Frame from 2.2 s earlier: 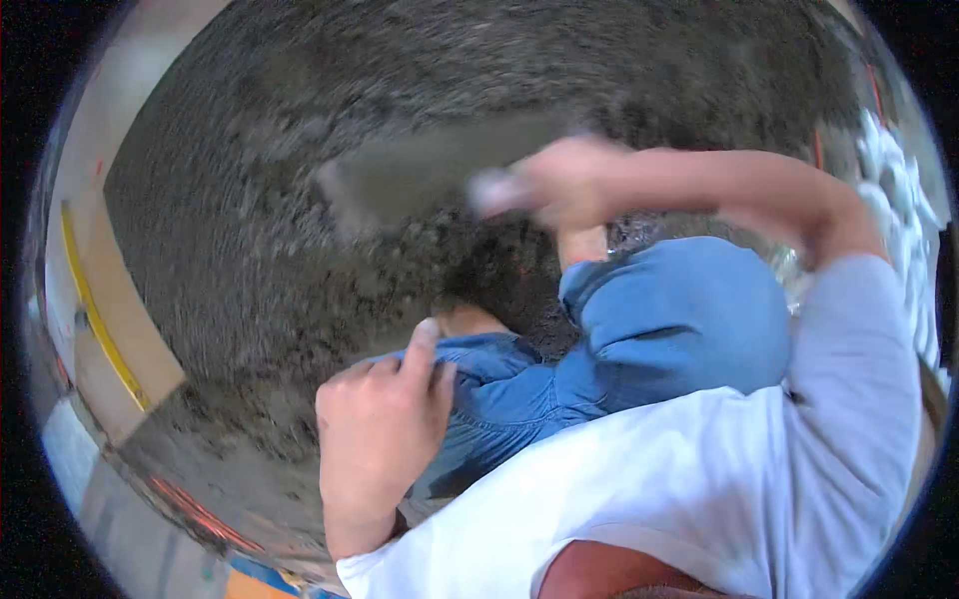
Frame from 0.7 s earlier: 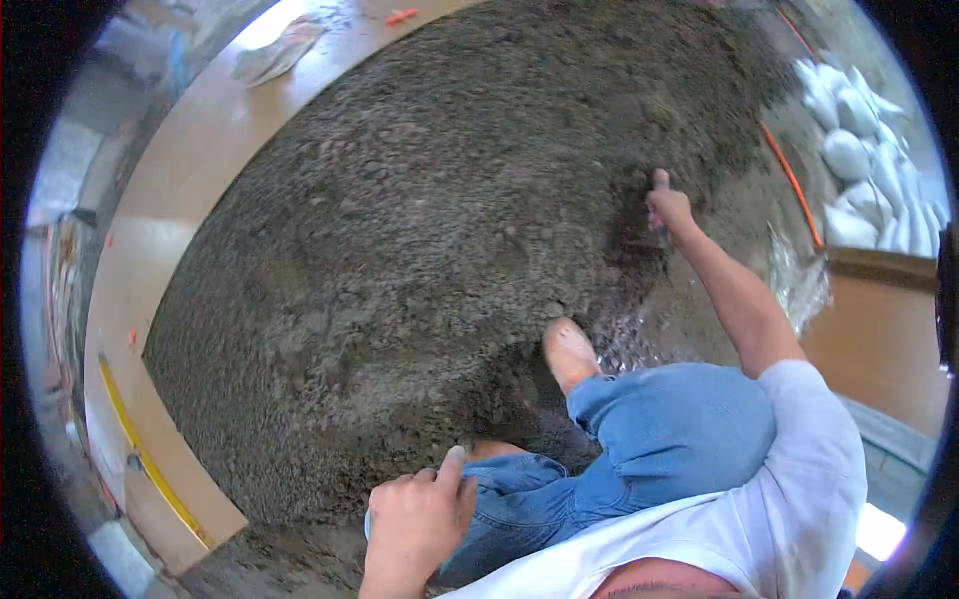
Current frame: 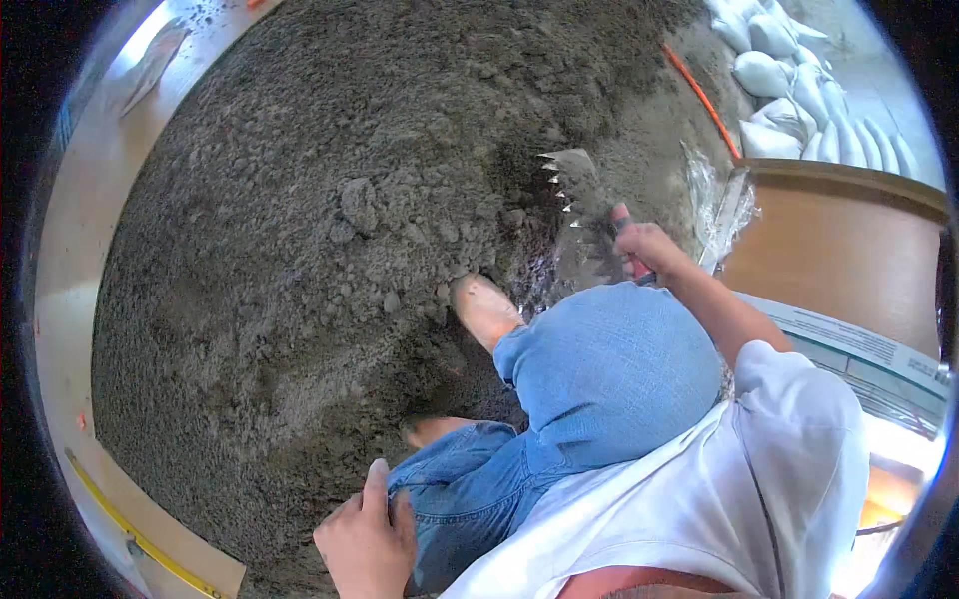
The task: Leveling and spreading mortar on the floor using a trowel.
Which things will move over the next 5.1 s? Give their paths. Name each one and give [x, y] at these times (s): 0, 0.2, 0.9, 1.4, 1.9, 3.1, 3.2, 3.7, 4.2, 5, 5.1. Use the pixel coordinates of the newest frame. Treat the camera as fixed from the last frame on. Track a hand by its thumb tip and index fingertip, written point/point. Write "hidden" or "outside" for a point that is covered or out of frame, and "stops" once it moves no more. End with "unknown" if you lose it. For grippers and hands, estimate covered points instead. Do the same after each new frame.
notched steel trowel with red and grey handle: [593, 214] [594, 155] [630, 141] [615, 189] [543, 75] [213, 231] [208, 171] [179, 167] [160, 326] [285, 412] [271, 372]
left hand: [403, 505]/[382, 465] [402, 490]/[384, 448] [415, 496]/[400, 450] [420, 500]/[401, 459] [422, 515]/[398, 483] [418, 524]/[391, 500] [415, 532]/[388, 509] [413, 529]/[387, 506] [424, 534]/[393, 512] [427, 548]/[403, 512] [432, 539]/[407, 514]
right hand: [616, 233]/[621, 240] [590, 150]/[592, 157] [619, 196]/[626, 195] [601, 251]/[604, 237] [570, 131]/[570, 128] [272, 231]/[268, 223] [259, 181]/[257, 172] [223, 190]/[222, 188] [209, 321]/[205, 321] [343, 425]/[336, 413] [339, 384]/[331, 370]

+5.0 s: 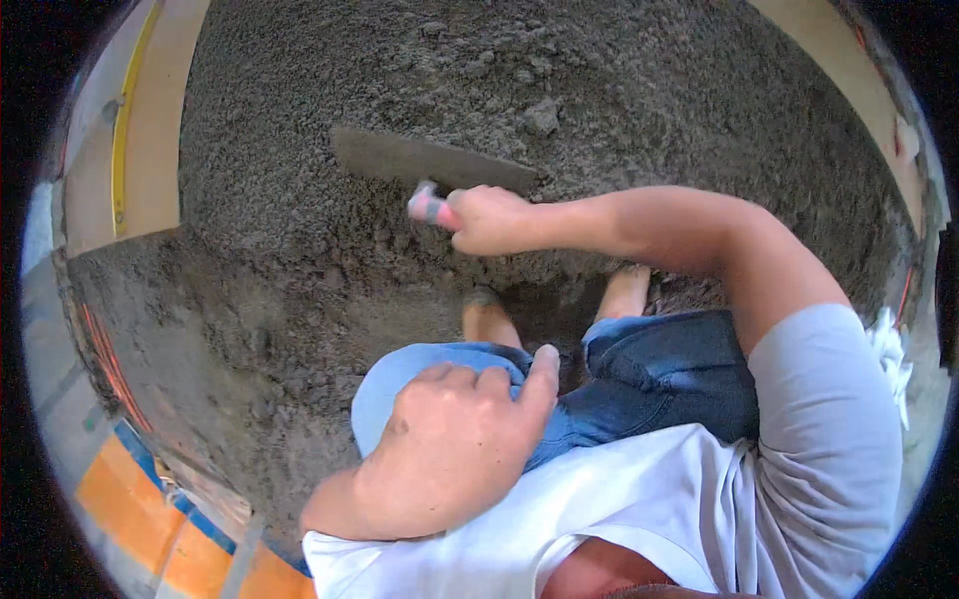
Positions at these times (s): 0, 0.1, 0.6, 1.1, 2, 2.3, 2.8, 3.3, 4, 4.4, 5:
notched steel trowel with red and grey handle: [433, 166] [472, 132] [518, 57] [682, 113] [509, 95] [499, 48] [655, 36] [722, 27] [741, 24] [758, 34] outside
left hand: [512, 410]/[537, 357] [522, 406]/[534, 361] [534, 399]/[547, 350] [510, 406]/[530, 359] [506, 411]/[532, 360] [520, 409]/[531, 361] [509, 417]/[513, 363] [526, 370]/[533, 320] [549, 314]/[562, 268] [558, 312]/[565, 268] [542, 344]/[544, 296]
right hand: [467, 233]/[466, 219] [511, 207]/[512, 192] [500, 130]/[508, 129] [663, 173]/[668, 162] [574, 133]/[563, 123] [546, 113]/[542, 103] [634, 89]/[638, 91] [680, 43]/[687, 50] [726, 31]/[725, 49] [721, 41]/[723, 53] [598, 19]/[596, 16]

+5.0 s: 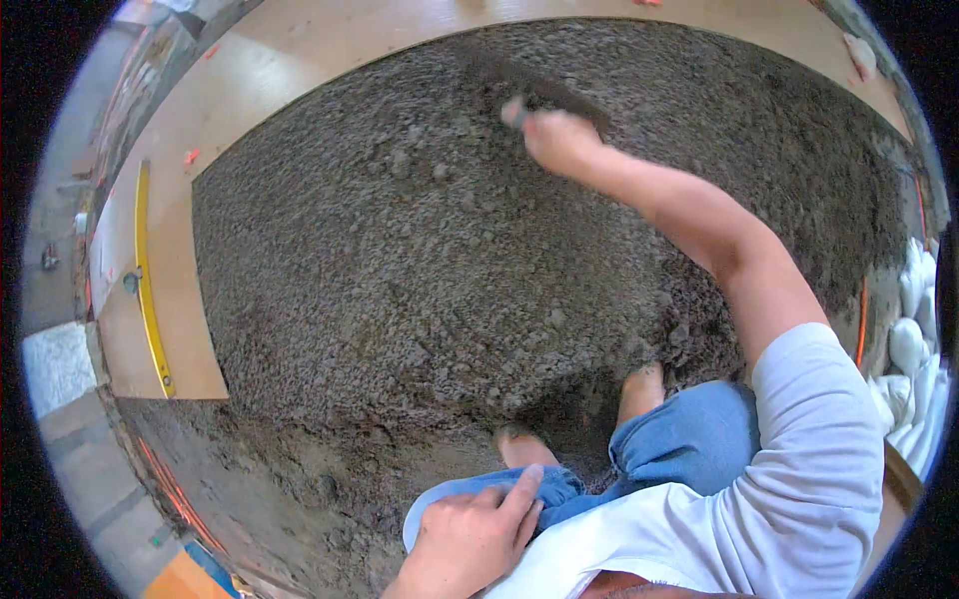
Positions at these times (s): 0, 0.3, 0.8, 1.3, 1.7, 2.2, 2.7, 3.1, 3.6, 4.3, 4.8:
notched steel trowel with red and grey handle: [529, 90] [412, 100] [444, 78] [480, 69] [505, 59] [679, 69] [430, 74] [380, 94] [558, 92] [418, 316] [447, 310]
left hand: [535, 510]/[532, 472] [540, 516]/[534, 476] [524, 520]/[520, 479] [540, 512]/[536, 471] [540, 505]/[537, 468] [539, 493]/[540, 456] [533, 512]/[531, 472] [526, 526]/[521, 487] [535, 535]/[532, 502] [540, 545]/[536, 511] [527, 556]/[525, 524]
right hand: [537, 137]/[536, 130] [394, 150]/[420, 156] [440, 120]/[461, 135] [460, 91]/[472, 114] [473, 70]/[481, 86] [678, 50]/[679, 52] [429, 116]/[448, 129] [331, 144]/[332, 150] [561, 152]/[566, 138] [476, 329]/[467, 320] [515, 332]/[504, 325]

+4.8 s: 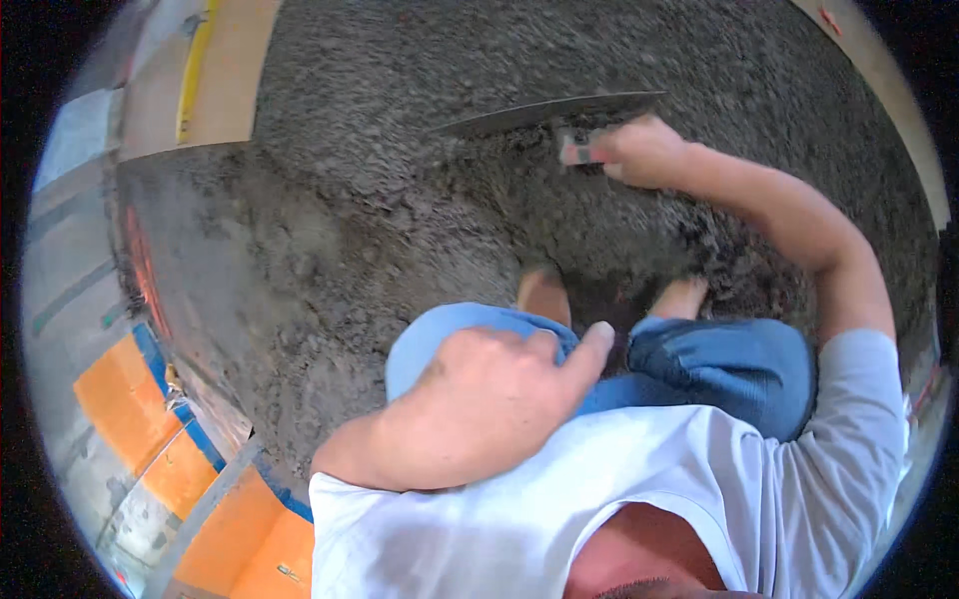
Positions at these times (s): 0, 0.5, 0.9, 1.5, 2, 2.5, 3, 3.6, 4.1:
notched steel trowel with red and grey handle: [557, 117] [548, 126] [532, 87] [535, 110] [779, 207] [856, 299] [797, 303] [864, 212] [881, 174]
left hand: [570, 389]/[590, 342] [578, 376]/[597, 329] [587, 354]/[599, 313] [588, 279]/[601, 251] [659, 214]/[658, 201] [650, 267]/[656, 245] [685, 440]/[685, 420] [744, 445]/[732, 442] [826, 416]/[817, 408]
right hand: [612, 170]/[604, 159] [588, 186]/[587, 169] [565, 144]/[569, 136] [556, 177]/[552, 166] [742, 246]/[742, 242] [825, 293]/[826, 297] [761, 336]/[762, 339] [850, 254]/[844, 254] [863, 184]/[862, 187]

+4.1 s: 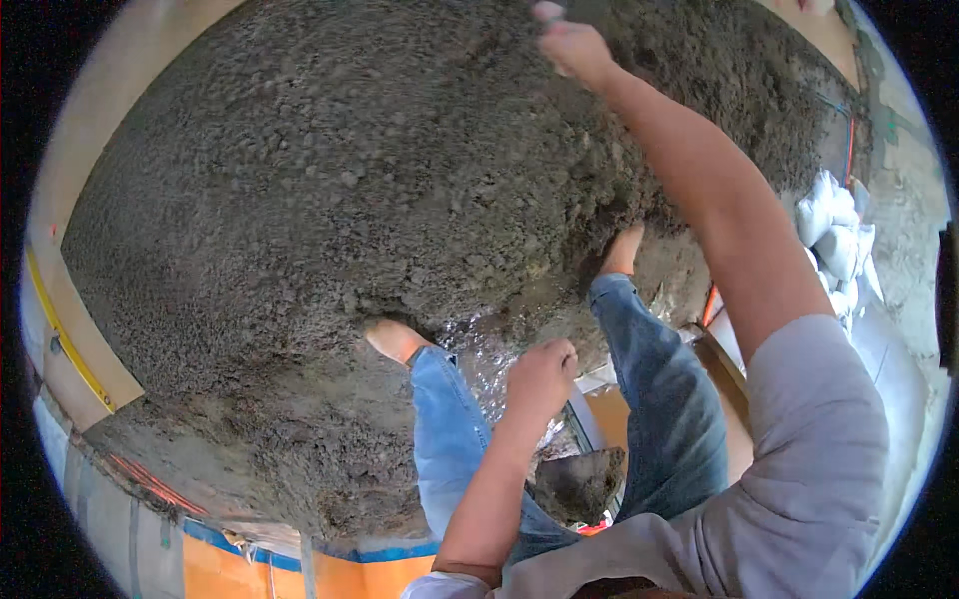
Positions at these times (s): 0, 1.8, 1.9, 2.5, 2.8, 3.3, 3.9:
notched steel trowel with red and grey handle: [569, 12] [470, 173] [501, 207] [617, 115] [484, 111] [609, 55] [416, 13]
left hand: [579, 364]/[570, 355] [584, 401]/[573, 380] [587, 400]/[577, 378] [583, 378]/[568, 357] [573, 368]/[558, 345] [566, 372]/[556, 347] [563, 361]/[553, 333]
right hand: [541, 50]/[546, 51] [522, 198]/[532, 199] [538, 229]/[545, 227] [614, 174]/[617, 166] [520, 169]/[519, 161] [579, 97]/[585, 99] [378, 68]/[387, 68]

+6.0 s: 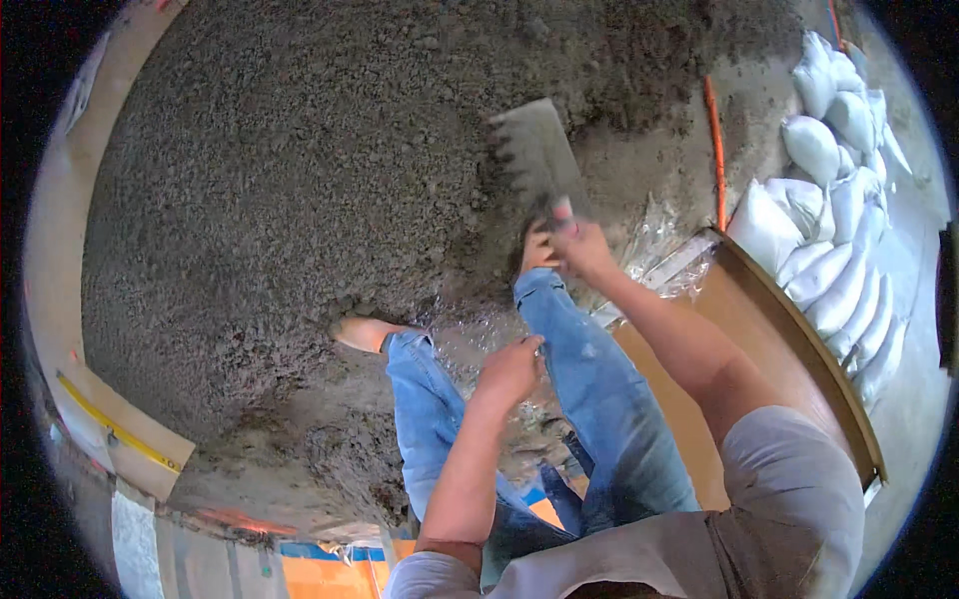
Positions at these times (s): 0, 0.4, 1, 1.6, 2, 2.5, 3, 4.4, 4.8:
notched steel trowel with red and grey handle: [542, 162] [513, 114] [394, 192] [266, 272] [209, 357] [196, 364] [185, 316] [514, 162] [273, 252]
left hand: [538, 363]/[536, 340] [533, 368]/[531, 346] [451, 418]/[449, 415] [429, 452]/[427, 425] [353, 451]/[361, 421] [343, 441]/[351, 419] [358, 452]/[365, 430] [357, 470]/[357, 457] [336, 480]/[336, 464]
right hand: [552, 230]/[560, 228] [505, 93]/[505, 101] [436, 253]/[446, 244] [275, 310]/[288, 309] [229, 389]/[236, 380] [227, 388]/[233, 380] [220, 361]/[220, 346] [475, 168]/[477, 167] [270, 284]/[286, 275]

